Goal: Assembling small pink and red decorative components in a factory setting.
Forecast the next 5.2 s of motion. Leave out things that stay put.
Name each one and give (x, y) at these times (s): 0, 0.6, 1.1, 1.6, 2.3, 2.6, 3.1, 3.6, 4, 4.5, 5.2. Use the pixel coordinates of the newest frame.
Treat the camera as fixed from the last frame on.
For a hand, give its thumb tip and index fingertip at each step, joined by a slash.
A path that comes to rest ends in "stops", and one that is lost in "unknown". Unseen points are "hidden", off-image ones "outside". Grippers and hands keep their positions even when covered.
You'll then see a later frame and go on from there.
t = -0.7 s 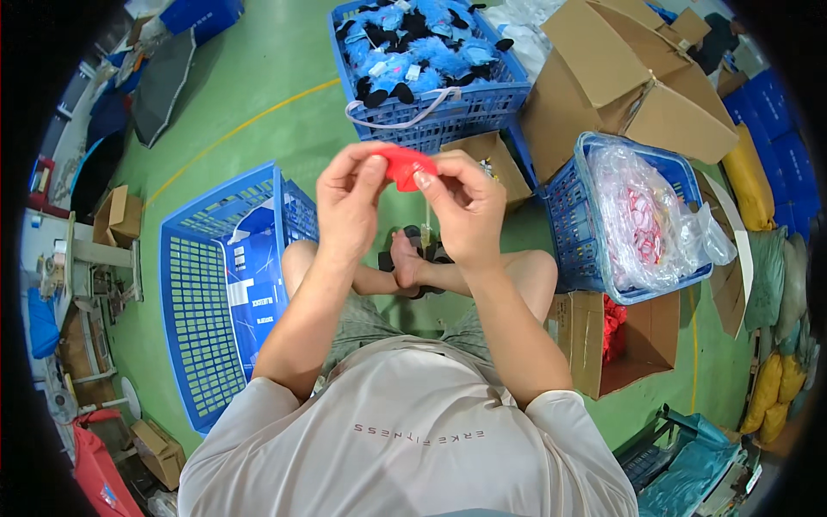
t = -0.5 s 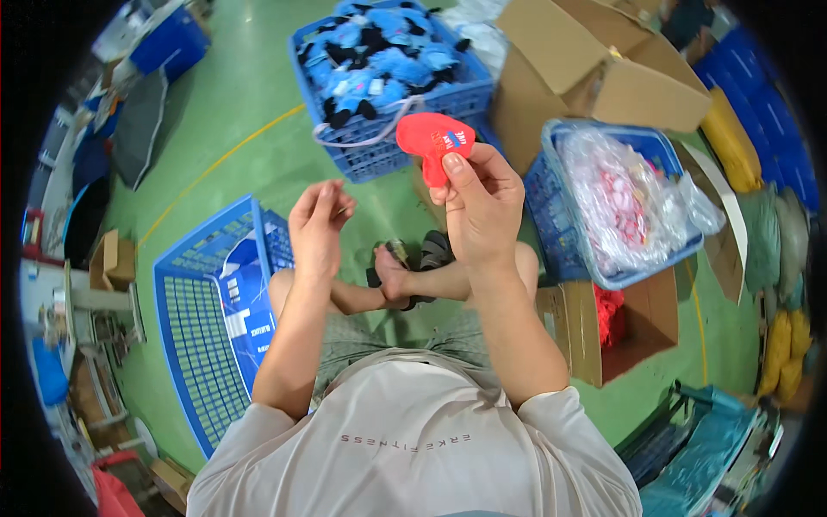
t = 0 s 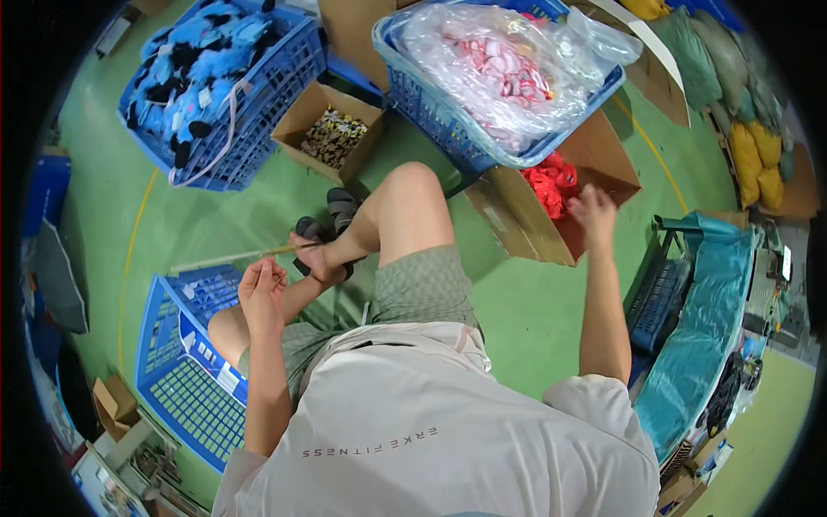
red fabric piece with white lining: hidden hidden (497, 65) (180, 125) (159, 235) (159, 258) (191, 251) (186, 254) (185, 259) (216, 247) (217, 241)
left hand: (264, 266)/(268, 262) (264, 279)/(267, 278) (250, 269)/(255, 267) (152, 227)/(155, 204) (146, 242)/(146, 238) (151, 264)/(155, 266) (188, 259)/(186, 261) (190, 250)/(191, 248) (192, 261)/(196, 262) (213, 260)/(219, 253) (227, 249)/(219, 219)
right hand: (586, 185)/(582, 183) (485, 70)/(480, 68) (508, 53)/(508, 50) (201, 91)/(200, 87) (180, 243)/(175, 242) (181, 257)/(167, 252) (211, 257)/(198, 257) (202, 244)/(190, 246) (197, 245)/(190, 250) (233, 245)/(240, 250) (228, 243)/(221, 237)

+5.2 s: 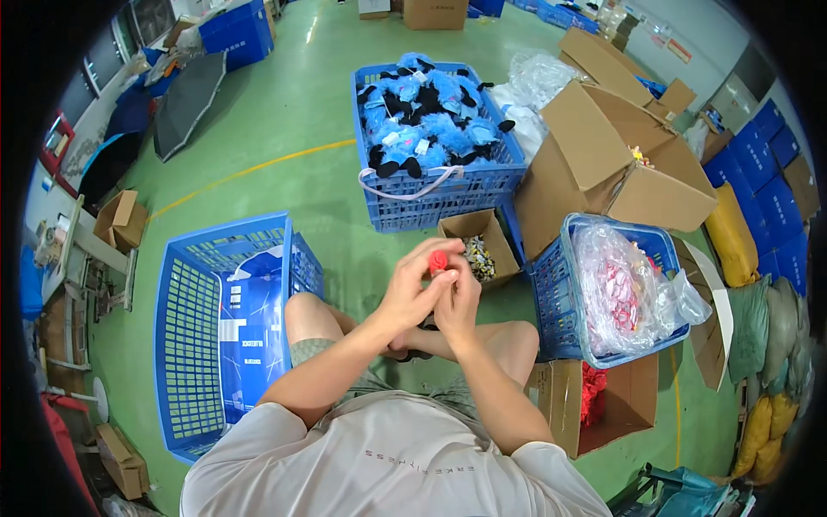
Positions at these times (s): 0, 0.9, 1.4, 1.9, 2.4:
red fabric piece with white lining: (438, 261) (422, 248) (425, 245) (419, 246) (427, 249)
left hand: (447, 273)/(459, 254) (417, 247)/(431, 245) (417, 244)/(431, 242) (414, 246)/(425, 242) (441, 262)/(443, 259)
right hand: (440, 269)/(436, 260) (424, 265)/(426, 256) (422, 257)/(418, 251) (419, 262)/(412, 261) (429, 272)/(427, 269)

